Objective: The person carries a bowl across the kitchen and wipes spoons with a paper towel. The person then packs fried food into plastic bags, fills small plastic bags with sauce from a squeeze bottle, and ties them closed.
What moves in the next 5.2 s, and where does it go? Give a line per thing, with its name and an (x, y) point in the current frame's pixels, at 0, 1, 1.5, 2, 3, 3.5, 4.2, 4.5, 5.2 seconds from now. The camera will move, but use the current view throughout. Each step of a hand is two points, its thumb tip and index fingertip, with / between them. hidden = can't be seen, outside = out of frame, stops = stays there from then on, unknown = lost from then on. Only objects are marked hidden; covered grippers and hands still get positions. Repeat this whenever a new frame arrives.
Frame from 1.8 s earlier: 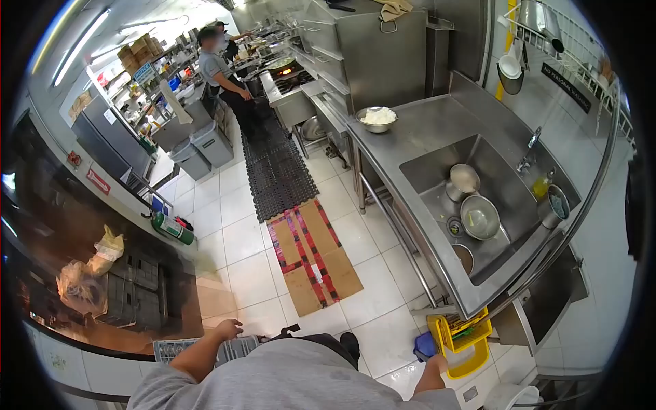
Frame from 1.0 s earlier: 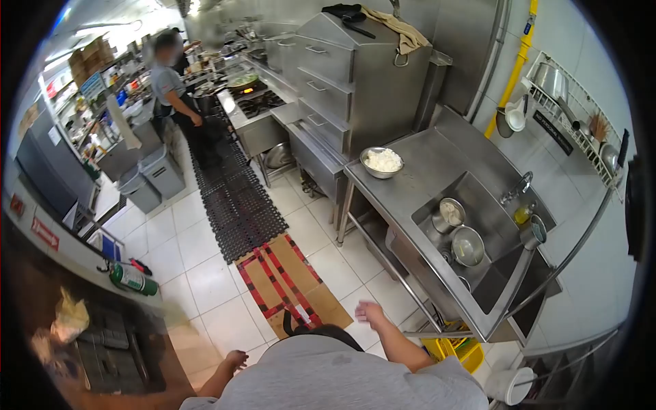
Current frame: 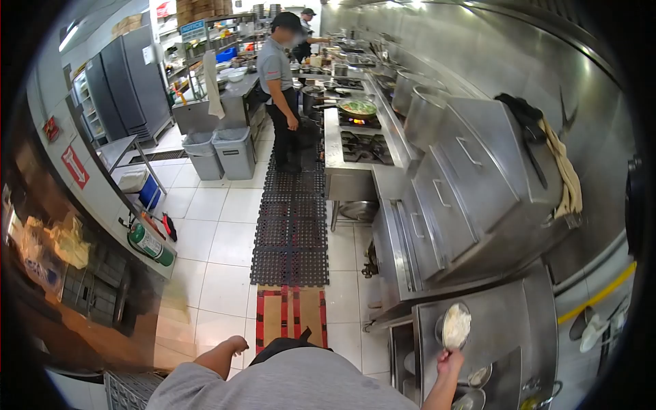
metal bowl of white food: (453, 327) (289, 260) (218, 168) (177, 132) (155, 94) (177, 85) (189, 75) (197, 71) (204, 60)
left hand: (246, 351)/(247, 349) (167, 232)/(170, 232) (150, 239)/(151, 244) (146, 181)/(147, 179) (145, 121)/(145, 123) (156, 109)/(156, 110) (164, 100)/(163, 101) (179, 82)/(179, 83) (182, 79)/(182, 80)
right hand: (450, 347)/(451, 347) (282, 257)/(281, 255) (221, 167)/(221, 167) (179, 131)/(179, 132) (158, 91)/(158, 92) (177, 83)/(177, 84) (188, 74)/(188, 74) (195, 70)/(195, 71) (203, 59)/(203, 59)

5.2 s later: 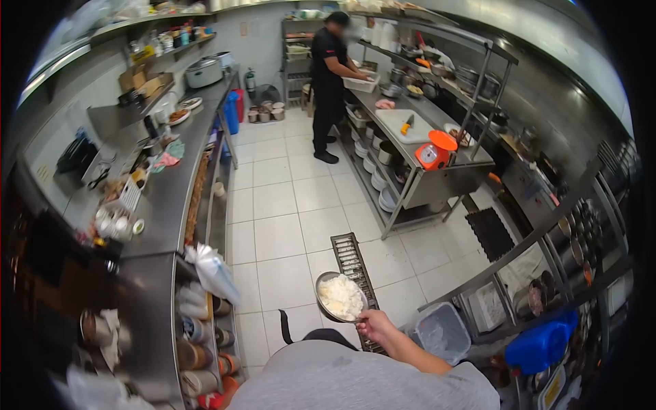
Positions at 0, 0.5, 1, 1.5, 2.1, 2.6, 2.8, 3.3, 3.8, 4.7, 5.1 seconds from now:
metal bowl of white food: (341, 297) (307, 182) (263, 128) (259, 99) (259, 80) (276, 77) (282, 76) (302, 74) hidden hidden hidden
left hand: (246, 381)/(244, 383) (237, 236)/(238, 236) (220, 198)/(220, 202) (229, 144)/(227, 148) (230, 114)/(230, 116) (239, 108)/(238, 110) (242, 105)/(240, 107) (252, 86)/(251, 88) (270, 81)/(271, 83) (252, 86)/(252, 88) (263, 87)/(263, 89)
right hand: (360, 313)/(359, 314) (318, 193)/(317, 195) (272, 130)/(272, 132) (266, 99)/(266, 100) (263, 81)/(262, 82) (278, 78)/(278, 79) (283, 77)/(282, 78) (301, 75)/(302, 75) (327, 83)/(326, 83) (284, 66)/(284, 67) (301, 38)/(301, 38)

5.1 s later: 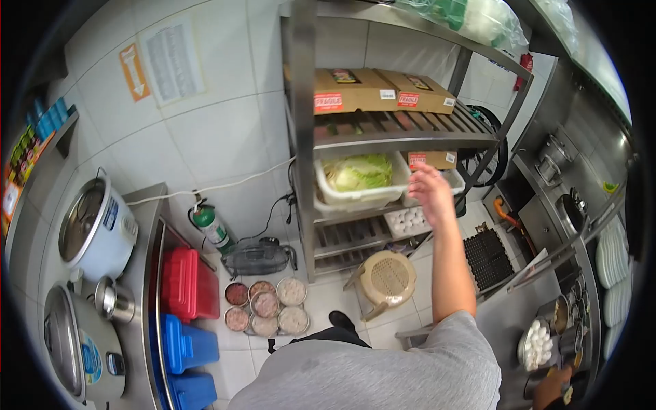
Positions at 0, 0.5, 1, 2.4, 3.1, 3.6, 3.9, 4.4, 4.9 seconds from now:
large steel rice cooker lid: (62, 343) (62, 343) (62, 343) (62, 343) (62, 343) (62, 343) (64, 352) (47, 340) (64, 356)
left hand: (258, 398)/(258, 400) (301, 288)/(297, 286) (302, 325)/(298, 324) outside outside unknown
right hand: (420, 173)/(416, 166) (409, 185)/(408, 195) (417, 151)/(413, 157) (266, 345)/(263, 337) (183, 399)/(187, 395) unknown

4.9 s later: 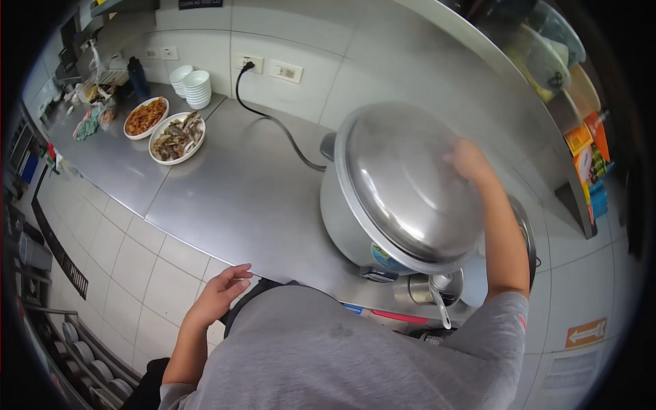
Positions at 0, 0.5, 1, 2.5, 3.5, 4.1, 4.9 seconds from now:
left hand: (247, 282)/(249, 268) (199, 290)/(205, 277) (92, 308)/(95, 300) (42, 217)/(44, 218) (55, 126)/(55, 130) (64, 112)/(67, 115) (60, 120)/(60, 122)
right hand: (448, 159)/(450, 144) (317, 148)/(323, 120) (74, 241)/(84, 246) (63, 129)/(68, 122) (88, 101)/(90, 102) (64, 118)/(66, 117) (70, 108)/(72, 107)

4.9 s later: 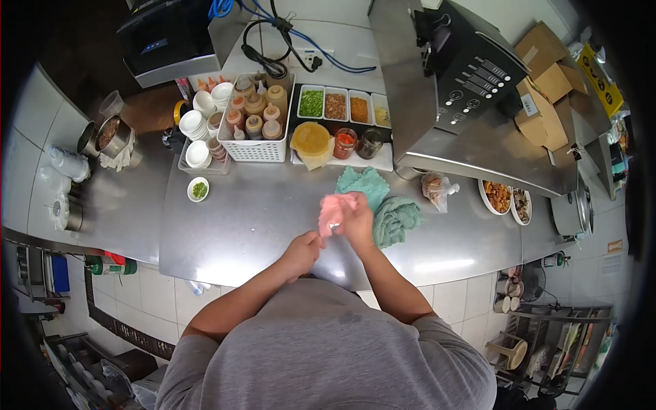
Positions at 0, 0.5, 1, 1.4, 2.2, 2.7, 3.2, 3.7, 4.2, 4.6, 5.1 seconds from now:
metal spoon: (328, 230) (307, 239) (270, 242) (203, 362) (139, 372) (108, 409) hidden hidden hidden hidden hidden
pink cloth: (334, 213) (387, 204) (379, 208) hidden hidden hidden hidden hidden hidden hidden hidden
left hand: (318, 242)/(323, 247) (299, 252)/(304, 261) (265, 270)/(271, 263) (211, 364)/(216, 366) (141, 375)/(148, 376) (107, 409)/outside unknown
right hand: (345, 201)/(345, 197) (389, 207)/(393, 192) (370, 219)/(374, 194) (194, 308)/(177, 286) (76, 332)/(74, 329) unknown

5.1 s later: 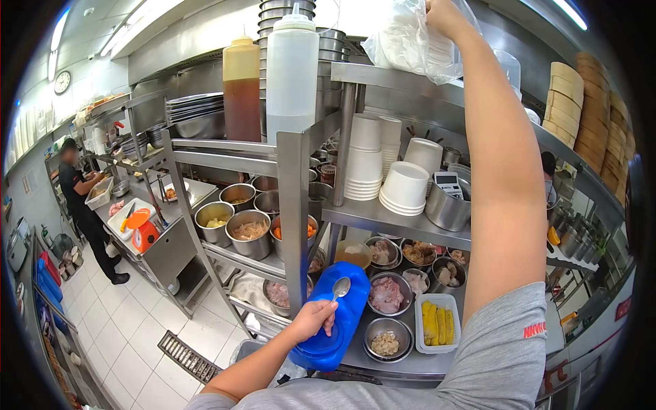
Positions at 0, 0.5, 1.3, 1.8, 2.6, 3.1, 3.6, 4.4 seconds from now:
white paper towel: hidden hidden hidden (329, 347) (94, 377) (63, 358) hidden hidden
left hand: (336, 303)/(331, 319) (336, 304)/(331, 320) (334, 302)/(329, 319) (336, 367)/(332, 370) (99, 390)/(109, 396) (69, 370)/(75, 375) unknown
right hand: (425, 19)/(421, 16) (424, 19)/(424, 17) (467, 90)/(479, 82) (344, 348)/(343, 343) (96, 381)/(93, 368) (61, 358)/(61, 353) unknown

